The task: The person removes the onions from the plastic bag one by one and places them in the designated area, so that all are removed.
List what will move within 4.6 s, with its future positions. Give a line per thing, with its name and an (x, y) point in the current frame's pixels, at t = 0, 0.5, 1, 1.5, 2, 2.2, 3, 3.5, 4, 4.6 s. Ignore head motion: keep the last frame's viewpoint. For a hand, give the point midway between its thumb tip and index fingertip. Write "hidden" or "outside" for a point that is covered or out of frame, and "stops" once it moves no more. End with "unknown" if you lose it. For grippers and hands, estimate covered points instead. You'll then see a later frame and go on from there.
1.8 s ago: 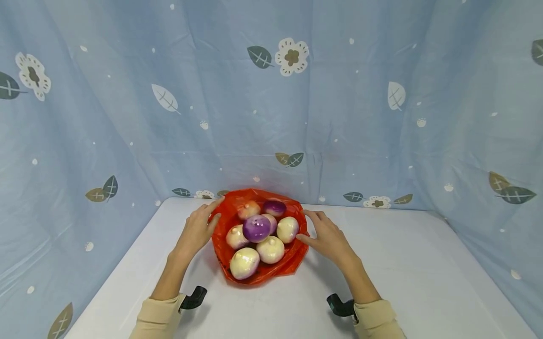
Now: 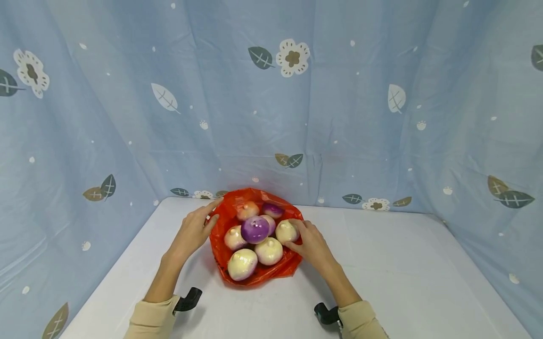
cream-white onion with purple base: (288, 231) (288, 232) (289, 230) (291, 228) (294, 227) (298, 225) (315, 220) (323, 220) (327, 224) (329, 228)
right hand: (285, 235) (286, 235) (288, 233) (290, 232) (293, 230) (298, 228) (316, 222) (326, 223) (330, 226) (331, 229)

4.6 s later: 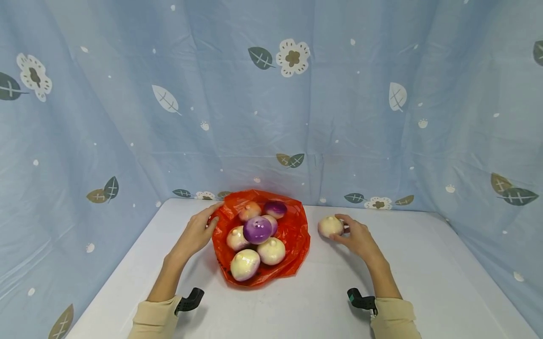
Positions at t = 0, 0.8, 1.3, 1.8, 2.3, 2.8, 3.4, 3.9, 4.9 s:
right hand: (333, 228) (334, 228) (336, 226) (333, 223) (322, 224) (311, 227) (300, 232) (293, 233) (267, 229)

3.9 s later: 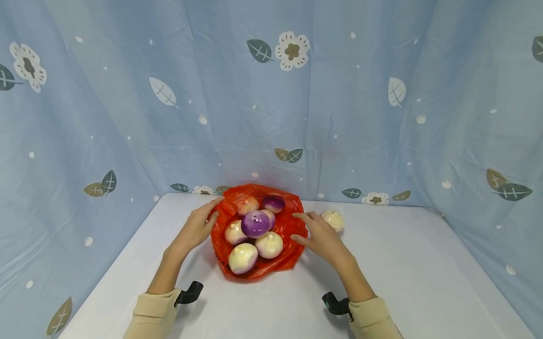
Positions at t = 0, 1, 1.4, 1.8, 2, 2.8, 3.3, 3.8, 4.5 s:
glossy purple onion: (255, 224) (255, 224) (255, 224) (255, 225) (255, 225) (255, 224) (259, 223) (266, 222) (290, 222)
right hand: (291, 228) (265, 223) (259, 225) (254, 227) (253, 227) (254, 227) (258, 226) (266, 225) (288, 226)

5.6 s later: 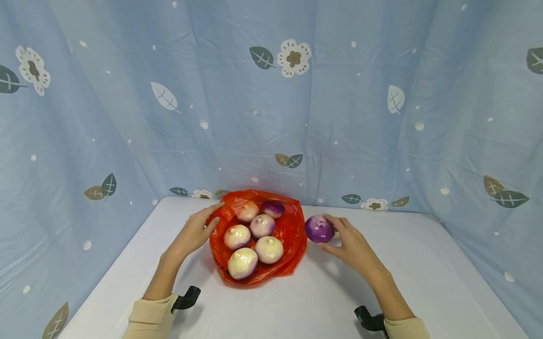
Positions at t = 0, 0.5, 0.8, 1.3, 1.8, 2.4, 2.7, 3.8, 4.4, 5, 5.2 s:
glossy purple onion: (319, 229) (329, 228) (333, 226) (347, 224) (355, 223) (359, 227) stops
right hand: (320, 234) (330, 232) (335, 231) (349, 228) (358, 226) (362, 230) (360, 232) (359, 233) (360, 231) stops

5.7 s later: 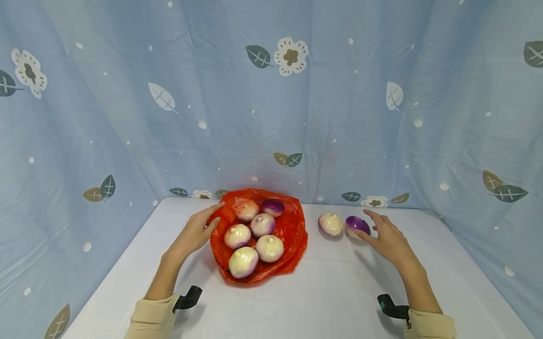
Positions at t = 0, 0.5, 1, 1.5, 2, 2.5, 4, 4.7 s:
right hand: (360, 223) (355, 219) (346, 221) (329, 227) (308, 230) (290, 233) (271, 243) (269, 246)

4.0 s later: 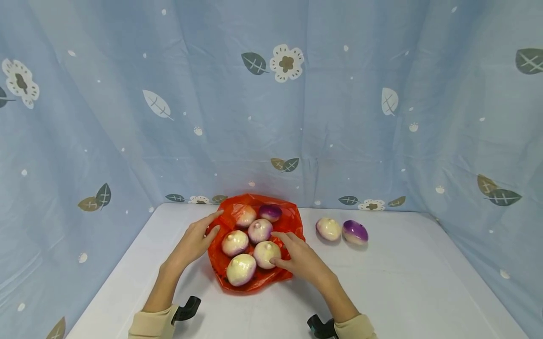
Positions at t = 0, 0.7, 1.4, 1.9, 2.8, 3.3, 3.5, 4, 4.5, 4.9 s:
cream-white onion with purple base: (266, 254) (266, 254) (267, 254) (267, 254) (268, 253) (269, 251) (269, 250) (270, 247) (275, 243) (282, 238)
right hand: (269, 250) (267, 252) (265, 255) (266, 257) (268, 257) (268, 255) (268, 254) (269, 251) (274, 246) (281, 242)

